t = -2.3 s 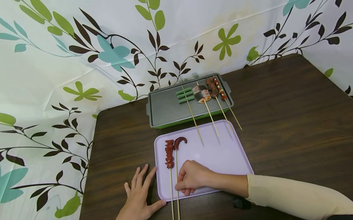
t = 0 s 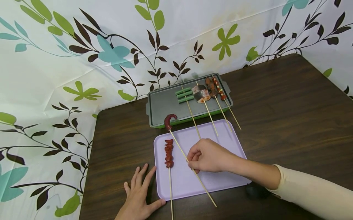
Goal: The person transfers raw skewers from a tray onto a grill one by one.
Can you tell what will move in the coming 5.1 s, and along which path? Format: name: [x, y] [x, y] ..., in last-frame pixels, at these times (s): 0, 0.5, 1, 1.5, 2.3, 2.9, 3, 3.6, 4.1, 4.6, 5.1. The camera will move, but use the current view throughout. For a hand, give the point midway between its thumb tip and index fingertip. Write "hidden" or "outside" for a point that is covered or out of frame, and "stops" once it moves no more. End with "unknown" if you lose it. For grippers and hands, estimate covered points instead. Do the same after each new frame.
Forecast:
octopus tentacle skewer: [182, 151] [181, 131] [178, 119] stops
right hand: [190, 170] [181, 139] [177, 125] [175, 124] [173, 123] [173, 123] [173, 123] [177, 128] [180, 144] [181, 185] [177, 189]

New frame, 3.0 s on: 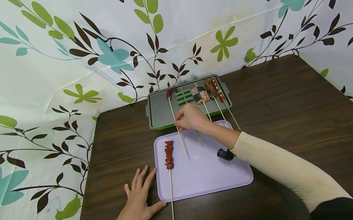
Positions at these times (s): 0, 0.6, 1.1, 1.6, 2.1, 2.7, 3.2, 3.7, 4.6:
red meat skewer: [170, 170] [170, 170] [170, 170] [170, 170] [170, 170] [170, 170] [170, 171] [173, 170] [181, 169]
right hand: [173, 124] [177, 130] [180, 145] [182, 185] [178, 190] [170, 193] [169, 193] [173, 192] [185, 189]

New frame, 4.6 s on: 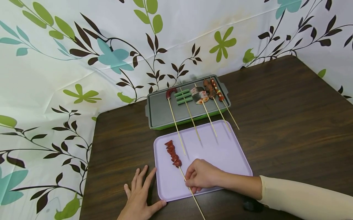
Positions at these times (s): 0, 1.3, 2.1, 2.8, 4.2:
red meat skewer: [180, 169] [169, 158] [166, 128] [165, 124] [163, 123]
right hand: [185, 188] [170, 171] [164, 134] [162, 128] [162, 130]

